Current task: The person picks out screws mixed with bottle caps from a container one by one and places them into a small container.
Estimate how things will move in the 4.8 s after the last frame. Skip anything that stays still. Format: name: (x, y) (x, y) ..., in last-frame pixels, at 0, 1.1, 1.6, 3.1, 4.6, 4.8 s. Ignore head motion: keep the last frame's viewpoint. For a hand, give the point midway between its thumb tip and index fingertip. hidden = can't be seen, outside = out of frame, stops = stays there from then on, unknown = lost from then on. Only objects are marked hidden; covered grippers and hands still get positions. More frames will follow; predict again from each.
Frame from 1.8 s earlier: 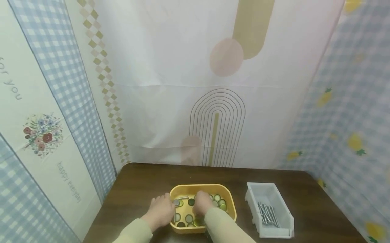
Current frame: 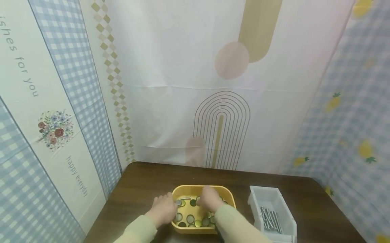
long silver screw: (176, 214) (176, 214) (176, 214) (176, 214) (188, 216) (188, 216)
right hand: (204, 203) (272, 202) (275, 207) (205, 204) (191, 209) (192, 210)

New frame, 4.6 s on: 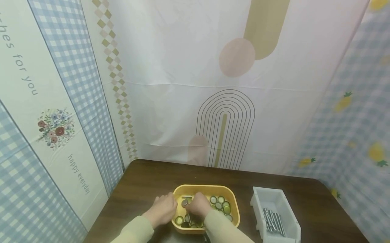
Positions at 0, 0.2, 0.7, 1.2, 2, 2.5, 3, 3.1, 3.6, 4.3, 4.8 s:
long silver screw: (189, 216) (189, 216) (190, 216) (189, 217) (207, 203) (233, 199) (260, 200) (264, 201) (273, 209) (272, 213) (271, 215)
right hand: (192, 209) (194, 211) (193, 211) (194, 212) (210, 204) (232, 197) (260, 196) (264, 197) (274, 206) (277, 211) (276, 211)

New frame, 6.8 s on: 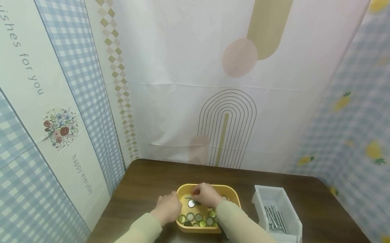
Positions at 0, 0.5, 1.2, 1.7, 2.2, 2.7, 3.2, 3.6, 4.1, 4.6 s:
short silver screw: (189, 198) (192, 199) hidden hidden hidden hidden hidden (219, 188) (265, 196) hidden
right hand: (193, 196) (195, 200) (199, 201) (203, 206) (202, 205) (201, 205) (203, 204) (225, 193) (267, 199) unknown

